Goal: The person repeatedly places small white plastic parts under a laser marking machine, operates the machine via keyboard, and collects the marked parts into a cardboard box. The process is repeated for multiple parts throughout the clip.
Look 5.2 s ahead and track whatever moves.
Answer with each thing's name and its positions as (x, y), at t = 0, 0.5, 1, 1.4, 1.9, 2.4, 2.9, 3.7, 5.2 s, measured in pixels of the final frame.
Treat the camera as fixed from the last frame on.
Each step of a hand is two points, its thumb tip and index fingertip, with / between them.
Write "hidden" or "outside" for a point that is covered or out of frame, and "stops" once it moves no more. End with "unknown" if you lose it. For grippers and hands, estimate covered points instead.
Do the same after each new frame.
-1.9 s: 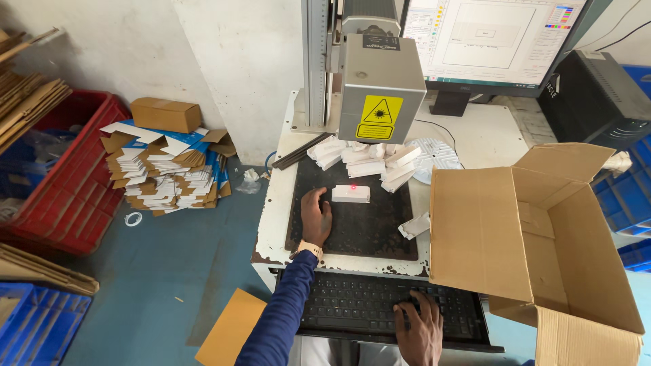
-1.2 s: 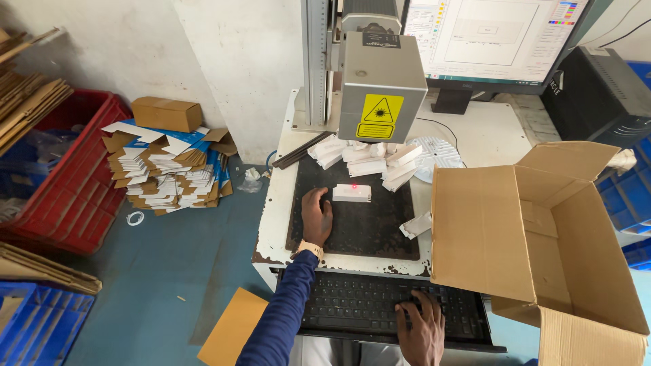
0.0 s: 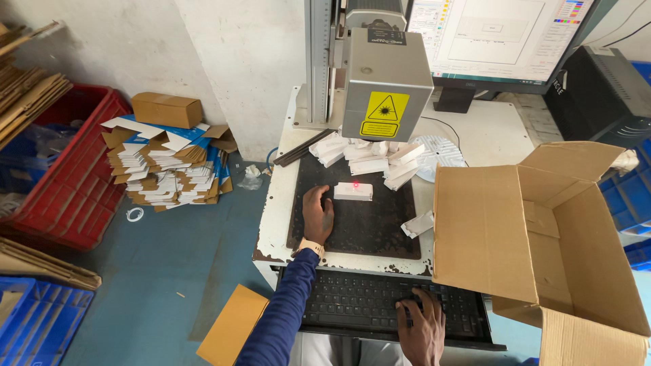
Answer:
right hand: (400, 308)/(405, 304) (399, 307)/(404, 303) (400, 308)/(405, 305) (387, 247)/(402, 233) (393, 222)/(410, 211) stops

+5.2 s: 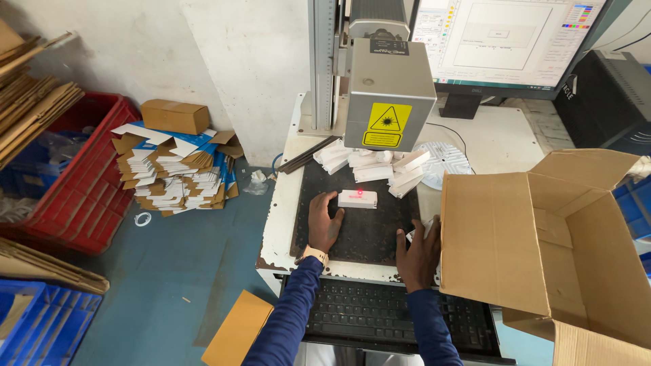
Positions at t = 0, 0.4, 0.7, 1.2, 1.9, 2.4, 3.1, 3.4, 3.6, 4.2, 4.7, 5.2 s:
small white plastic part: (357, 199) (357, 199) (359, 201) (349, 190) (370, 211) (371, 215) (378, 165) stops
small white plastic part: (422, 232) (422, 232) (422, 232) (422, 232) (422, 232) (422, 232) (412, 219) (381, 215) (362, 218) (367, 199) (367, 205) (361, 195)
left hand: (342, 211)/(334, 194) (346, 215)/(343, 191) (348, 213)/(343, 195) (340, 206)/(331, 195) (355, 223)/(349, 205) (356, 226)/(354, 205) (338, 205)/(338, 198) (347, 217)/(344, 193) (358, 227)/(358, 198) (350, 211)/(344, 193) (350, 213)/(348, 200) (341, 201)/(337, 193)
right hand: (400, 232)/(415, 220) (399, 231)/(415, 220) (399, 231)/(415, 220) (400, 231)/(415, 220) (388, 240)/(398, 222) (379, 229)/(381, 206) (390, 230)/(405, 216) (378, 222)/(385, 205) (376, 205)/(377, 195) (375, 210)/(386, 195) (374, 212)/(389, 197) (377, 213)/(384, 200)

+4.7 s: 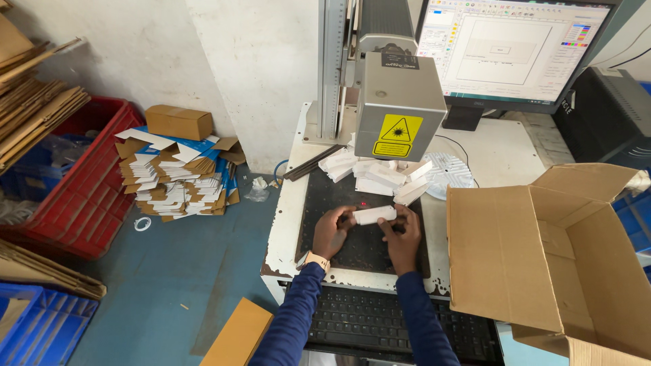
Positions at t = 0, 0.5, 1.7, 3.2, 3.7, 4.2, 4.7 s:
small white plastic part: (374, 215) (368, 205) stops
left hand: (355, 221)/(353, 209) (345, 209)/(342, 201) (344, 211)/(341, 201) (343, 211)/(342, 202) stops

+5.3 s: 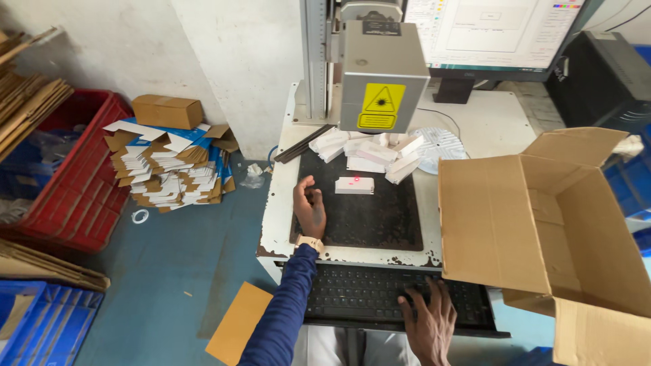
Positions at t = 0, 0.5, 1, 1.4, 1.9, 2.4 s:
large open cardboard box: (544, 237) (544, 237) (537, 233) (546, 256) (542, 228) (534, 223)
right hand: (401, 302)/(410, 288) (404, 299)/(415, 286) (509, 254)/(535, 271) (505, 284)/(521, 291) (510, 259)/(531, 268) (502, 244)/(526, 251)

